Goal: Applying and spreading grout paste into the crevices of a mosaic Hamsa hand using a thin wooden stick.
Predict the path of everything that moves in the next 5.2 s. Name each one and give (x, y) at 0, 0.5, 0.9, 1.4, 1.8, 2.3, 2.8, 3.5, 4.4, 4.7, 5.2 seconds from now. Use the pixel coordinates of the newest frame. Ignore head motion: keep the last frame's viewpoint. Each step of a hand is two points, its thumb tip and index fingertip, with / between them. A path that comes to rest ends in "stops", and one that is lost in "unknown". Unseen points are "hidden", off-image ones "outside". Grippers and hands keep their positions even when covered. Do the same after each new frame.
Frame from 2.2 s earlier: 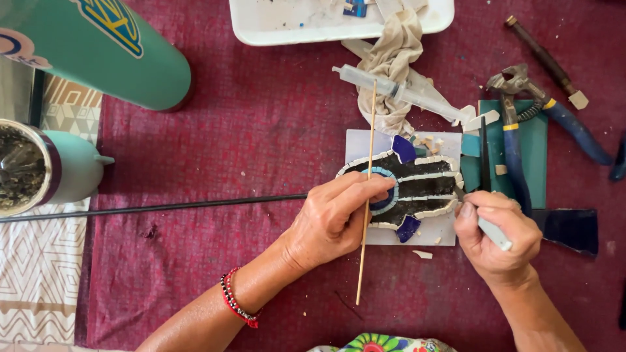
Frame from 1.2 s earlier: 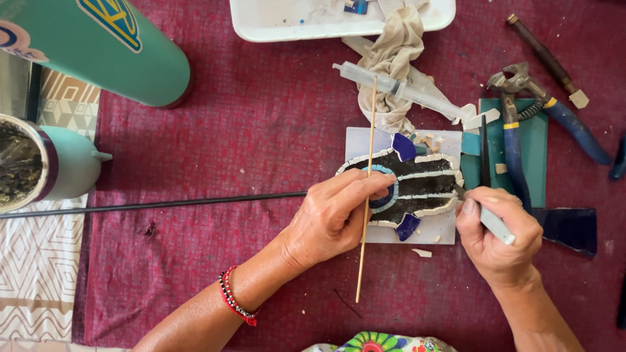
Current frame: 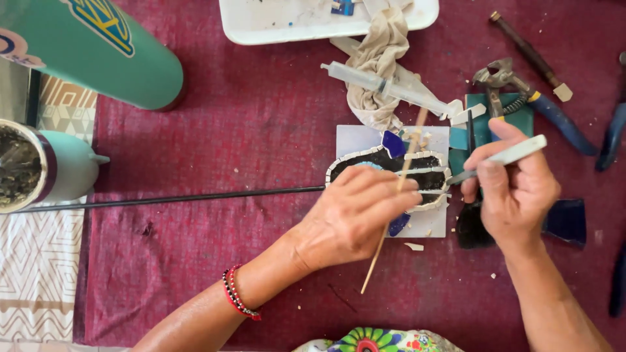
metal tweezers: (495, 160) (486, 160) (480, 164) (480, 162) (478, 164) (479, 166) stops
left hand: (389, 205)/(415, 198) (406, 218)/(421, 200) (404, 214)/(418, 195) (404, 214)/(417, 192) (403, 219)/(416, 190) (404, 221)/(417, 191) (408, 225)/(417, 190) stops
right hand: (488, 160)/(495, 129) (476, 156)/(491, 118) (471, 162)/(485, 124) (468, 161)/(479, 128) (467, 162)/(474, 131) (466, 163)/(473, 146) (470, 163)/(477, 148) (469, 163)/(474, 147) (470, 164)/(474, 146) (471, 163)/(478, 149) (471, 164)/(478, 152)

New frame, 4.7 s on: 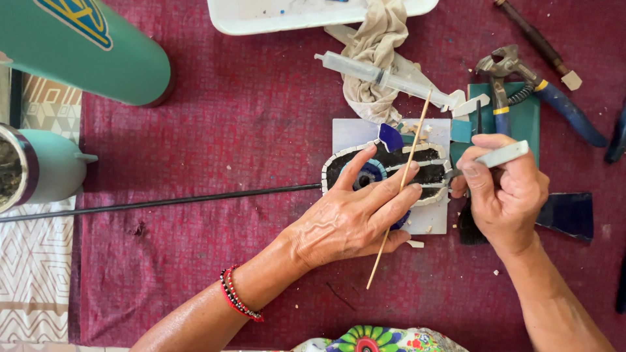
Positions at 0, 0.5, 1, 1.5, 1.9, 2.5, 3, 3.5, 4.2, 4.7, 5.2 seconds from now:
thin wooden stick: (402, 190) (401, 189) (401, 191) (400, 191) (401, 191) (401, 191) (400, 192) (400, 193) (386, 187) (377, 196) (447, 244)
metal tweezers: (484, 161) (486, 160) (487, 162) (488, 163) (489, 168) (491, 168) (493, 171) (492, 174) (506, 158) (475, 138) (489, 146)
left hand: (405, 223)/(415, 189) (406, 224)/(415, 189) (405, 225)/(414, 190) (407, 224)/(414, 190) (407, 225)/(414, 190) (406, 225)/(413, 190) (406, 225)/(413, 191) (407, 226)/(414, 191) (384, 199)/(410, 189) (386, 211)/(392, 173) (439, 269)/(452, 265)
right hand: (473, 157)/(480, 143) (472, 158)/(480, 146) (477, 159)/(484, 143) (478, 161)/(486, 146) (472, 161)/(483, 160) (475, 163)/(493, 161) (483, 166)/(480, 166) (476, 168)/(480, 169) (497, 159)/(496, 151) (480, 151)/(472, 144) (427, 214)/(434, 200)

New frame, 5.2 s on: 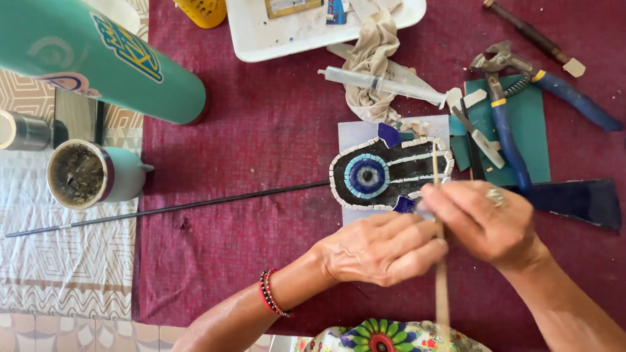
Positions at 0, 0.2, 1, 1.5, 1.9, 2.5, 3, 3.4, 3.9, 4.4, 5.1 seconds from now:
thin wooden stick: (439, 227) (520, 206) (441, 222) (469, 232) (469, 235) (468, 235) (477, 235) (473, 236) (482, 237) (546, 107) (545, 112)
left hand: (431, 249)/(440, 242) (383, 211)/(386, 211) (384, 192)/(337, 145) (377, 184)/(341, 145) stops
right hand: (424, 202)/(427, 188) (479, 174)/(468, 159) (394, 174)/(400, 180) (419, 179)/(424, 187) (427, 173)/(431, 186) (436, 174)/(438, 187) (450, 170)/(452, 186) (450, 172)/(449, 187) (455, 172)/(457, 187) (474, 133)/(508, 120) (460, 138)/(471, 140)

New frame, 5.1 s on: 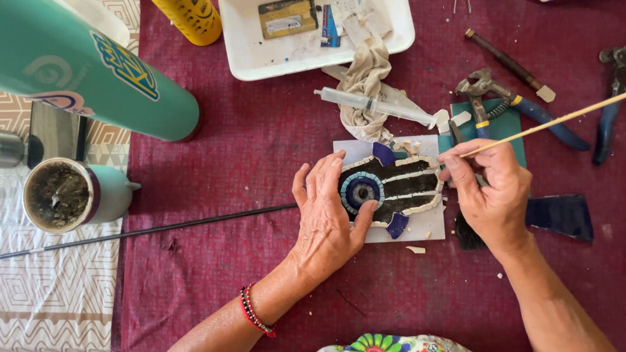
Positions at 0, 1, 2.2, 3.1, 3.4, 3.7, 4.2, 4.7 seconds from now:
thin wooden stick: (528, 132) (516, 160) (451, 262) (522, 253) (532, 124) stops
right hand: (450, 155)/(461, 157) (444, 164)/(457, 163) (420, 203)/(435, 222) (456, 188)/(469, 205) (462, 161)/(480, 150) (464, 163)/(475, 158) (466, 162)/(476, 158) (468, 160)/(478, 156)

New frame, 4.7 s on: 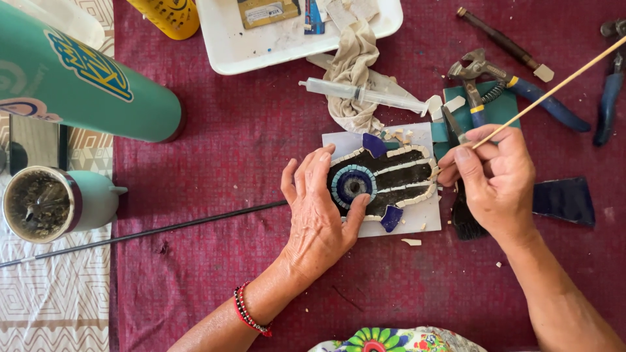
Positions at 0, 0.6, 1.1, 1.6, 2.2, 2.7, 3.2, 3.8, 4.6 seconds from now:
thin wooden stick: (528, 110) (524, 108) (524, 107) (526, 99) (530, 116) (530, 122) (528, 123) (530, 128) (524, 123)
right hand: (461, 147)/(471, 143) (456, 150)/(466, 142) (456, 152)/(466, 142) (452, 152)/(460, 133) (456, 158)/(466, 134) (459, 156)/(469, 136) (454, 157)/(466, 135) (457, 159)/(468, 134) (453, 157)/(465, 149)

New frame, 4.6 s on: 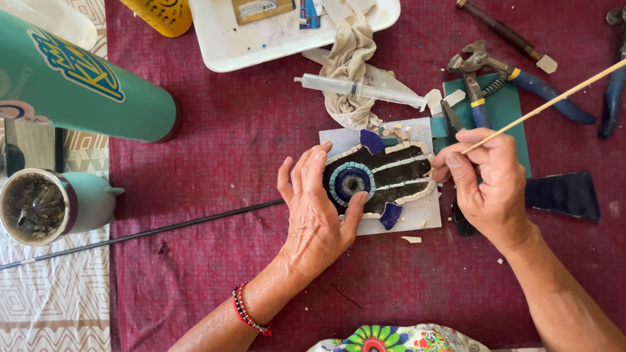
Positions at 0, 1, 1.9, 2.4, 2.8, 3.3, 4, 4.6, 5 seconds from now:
thin wooden stick: (524, 118) (527, 118) (518, 128) (524, 116) (522, 114) (525, 127) (524, 124) (530, 135) (525, 120)
right hand: (452, 154)/(464, 146) (455, 155)/(467, 145) (451, 153)/(468, 153) (453, 155)/(464, 146) (449, 158)/(457, 133) (450, 162)/(455, 136) (453, 161)/(462, 132) (461, 152)/(474, 147) (454, 155)/(467, 148)

